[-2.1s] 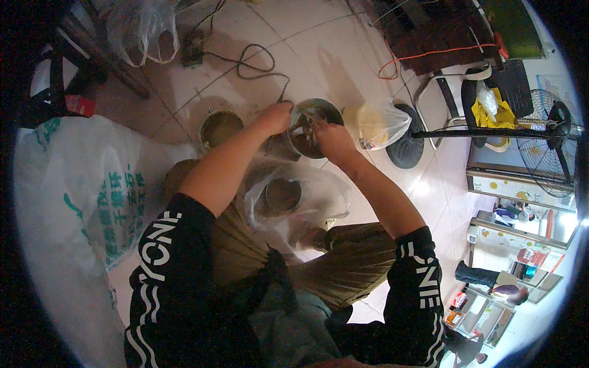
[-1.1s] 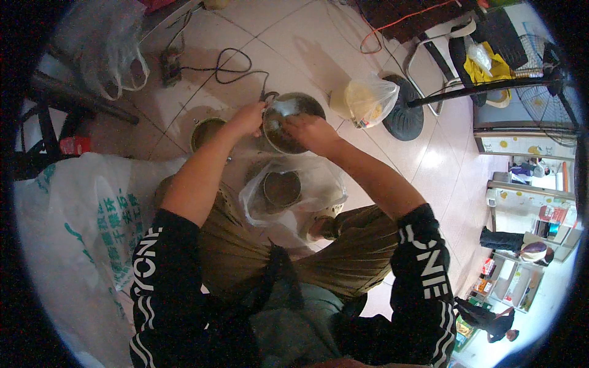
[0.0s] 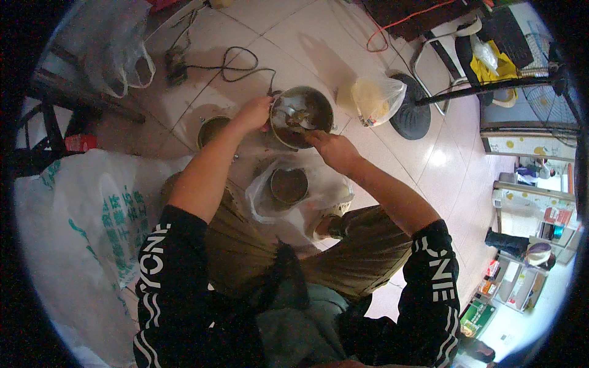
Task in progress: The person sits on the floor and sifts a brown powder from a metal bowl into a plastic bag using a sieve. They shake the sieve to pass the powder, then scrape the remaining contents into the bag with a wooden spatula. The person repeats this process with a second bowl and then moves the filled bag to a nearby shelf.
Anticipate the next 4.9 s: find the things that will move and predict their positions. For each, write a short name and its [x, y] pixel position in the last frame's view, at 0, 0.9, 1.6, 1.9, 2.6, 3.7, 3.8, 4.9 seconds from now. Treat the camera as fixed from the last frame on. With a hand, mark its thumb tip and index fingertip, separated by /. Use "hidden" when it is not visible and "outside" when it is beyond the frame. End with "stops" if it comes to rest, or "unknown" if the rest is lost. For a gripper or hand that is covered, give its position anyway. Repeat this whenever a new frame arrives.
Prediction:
wooden-handled brush: [306, 133] [293, 118] [303, 108] [307, 106] [297, 106] [327, 133] stops
right hand: [322, 147]/[311, 135] [308, 131]/[298, 122] [306, 106]/[306, 104] [313, 107]/[314, 103] [300, 103]/[302, 98] [330, 137]/[326, 133] [328, 140]/[323, 136] [327, 134]/[325, 131]

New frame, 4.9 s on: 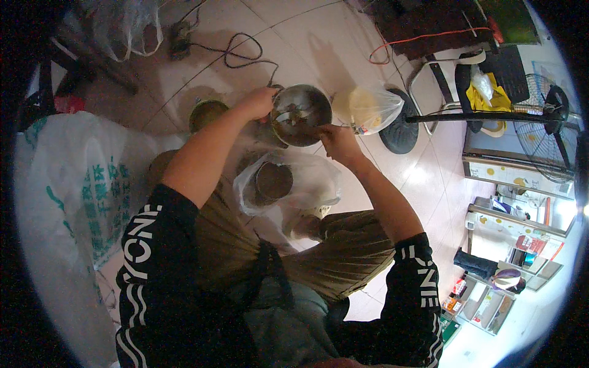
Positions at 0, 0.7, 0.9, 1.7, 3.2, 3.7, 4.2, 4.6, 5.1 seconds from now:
wooden-handled brush: [318, 131] [322, 123] [302, 136] [289, 133] [329, 118] [321, 118] [315, 116] [318, 118] [316, 110]
right hand: [321, 135]/[319, 131] [331, 130]/[330, 129] [304, 148]/[308, 147] [291, 140]/[292, 139] [339, 136]/[334, 127] [325, 127]/[314, 113] [331, 126]/[315, 114] [337, 130]/[325, 119] [331, 121]/[319, 109]

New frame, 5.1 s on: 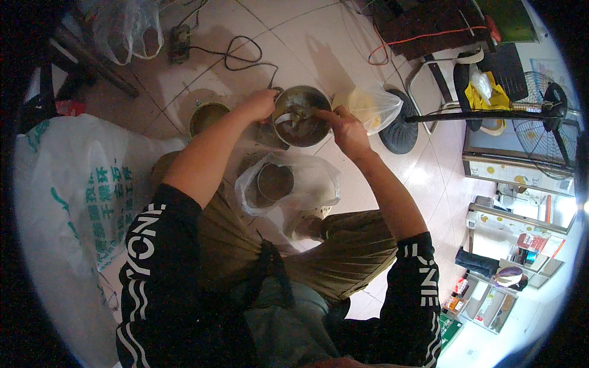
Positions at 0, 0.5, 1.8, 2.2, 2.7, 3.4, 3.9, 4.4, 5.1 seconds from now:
wooden-handled brush: [318, 112] [316, 127] [322, 123] [323, 127] [319, 116] [322, 109] [327, 115] [320, 141] [283, 145]
left hand: [271, 105]/[277, 102] [278, 109]/[279, 102] [278, 106]/[276, 101] [274, 105]/[274, 102] [269, 103]/[274, 100] [271, 105]/[277, 102] [271, 106]/[276, 101] [273, 105]/[276, 102] [257, 109]/[264, 105]
right hand: [332, 123]/[320, 112] [328, 139]/[311, 124] [334, 134]/[328, 124] [333, 135]/[330, 128] [336, 127]/[327, 119] [329, 116]/[320, 108] [338, 118]/[335, 113] [331, 153]/[326, 142] [280, 161]/[280, 154]

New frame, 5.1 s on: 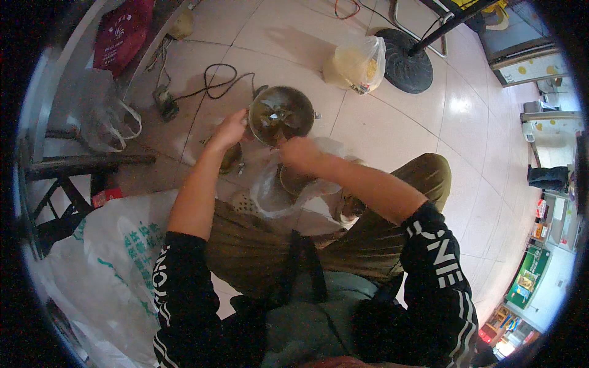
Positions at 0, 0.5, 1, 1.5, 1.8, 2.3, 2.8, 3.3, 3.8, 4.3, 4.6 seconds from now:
wooden-handled brush: [282, 140] [287, 140] [291, 145] [301, 136] [333, 150] [333, 127] [339, 137] [325, 159] [332, 140] [330, 145] [325, 158]
clear plastic bag: [293, 186] [293, 186] [293, 186] [293, 186] [293, 186] [301, 176] [298, 179] [304, 177] stops
left hand: [244, 121]/[250, 113] [251, 118]/[255, 112] [254, 120]/[250, 115] [256, 125]/[256, 122] [258, 121]/[256, 117] [282, 170]/[283, 162] [264, 188]/[272, 158] [277, 198]/[278, 196] [270, 206]/[274, 201] [276, 196]/[276, 195] [276, 190]/[279, 190]
right hand: [285, 155]/[284, 149] [291, 156]/[282, 138] [310, 166]/[294, 140] [313, 168]/[316, 142] [335, 182]/[334, 167] [333, 146]/[327, 136] [331, 155]/[332, 146] [324, 171]/[324, 167] [332, 158]/[327, 142] [330, 157]/[329, 152] [325, 172]/[324, 165]

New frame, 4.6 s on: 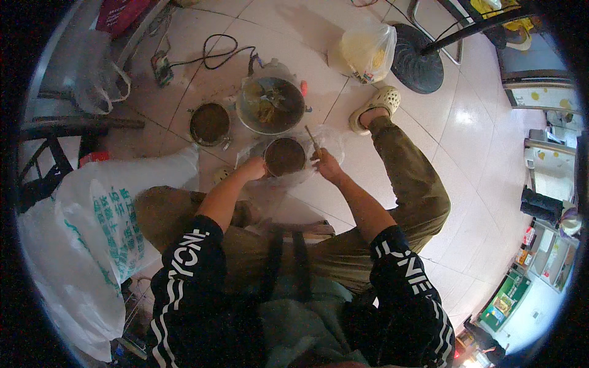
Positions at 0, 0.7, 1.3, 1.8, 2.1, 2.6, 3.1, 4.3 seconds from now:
steel electric grinder: [271, 103] [271, 103] [265, 106] [280, 113] [278, 116] [286, 117] [293, 124] [291, 126]
wooden-handled brush: [316, 145] [340, 145] [353, 141] [335, 158] [283, 146] [277, 125] [277, 122] [286, 138]
clear plastic bag: [292, 159] [302, 150] stops
left hand: [262, 172]/[264, 172] [234, 73]/[239, 74] [254, 78]/[256, 77] [253, 94]/[258, 92] [248, 96]/[253, 93] [251, 101]/[253, 97] [260, 109]/[262, 105] [263, 108]/[261, 104]
right hand: [314, 160]/[314, 153] [332, 166]/[333, 163] [344, 157]/[338, 156] [326, 177]/[323, 172] [272, 165]/[269, 155] [262, 140]/[259, 135] [262, 135]/[255, 139] [276, 145]/[266, 148]

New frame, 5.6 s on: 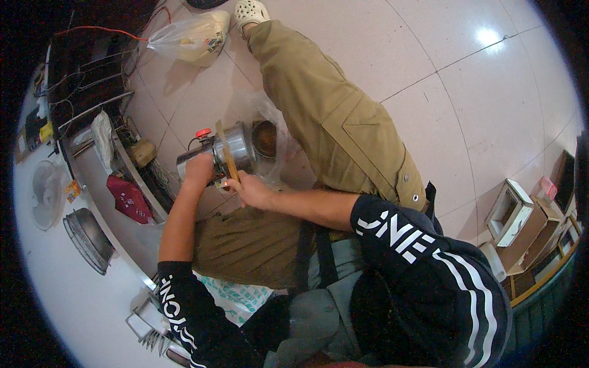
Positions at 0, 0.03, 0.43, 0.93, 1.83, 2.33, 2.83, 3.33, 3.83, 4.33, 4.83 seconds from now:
steel electric grinder: [225, 152] [225, 151] [215, 152] [197, 152] [179, 120] [164, 138] [169, 146] stops
wooden-handled brush: [228, 156] [229, 156] [231, 155] [240, 144] [227, 139] [180, 141] [139, 149] [152, 159] stops
round metal sieve: [264, 139] [264, 139] [264, 139] [264, 139] [264, 139] [264, 139] [264, 139] [264, 139] [279, 151] [268, 124] [275, 115]
clear plastic bag: [269, 136] [269, 136] [269, 136] [269, 136] [269, 136] [269, 136] [269, 136] [269, 136] [276, 149] [278, 149] [273, 145]
left hand: [208, 164]/[207, 162] [208, 166]/[207, 164] [201, 170]/[199, 166] [186, 173]/[184, 165] [181, 134]/[180, 131] [189, 136]/[189, 132] [208, 154]/[206, 146] [263, 174]/[261, 171] [290, 187]/[291, 186] [289, 210]/[287, 206] [274, 209]/[272, 204]
right hand: [229, 178]/[236, 181] [228, 180]/[236, 182] [229, 179]/[237, 179] [237, 164]/[243, 164] [242, 161]/[250, 157] [214, 151]/[218, 136] [171, 111]/[177, 105] [246, 130]/[247, 126] [279, 130]/[277, 127] [280, 111]/[280, 105] [296, 114]/[281, 101]

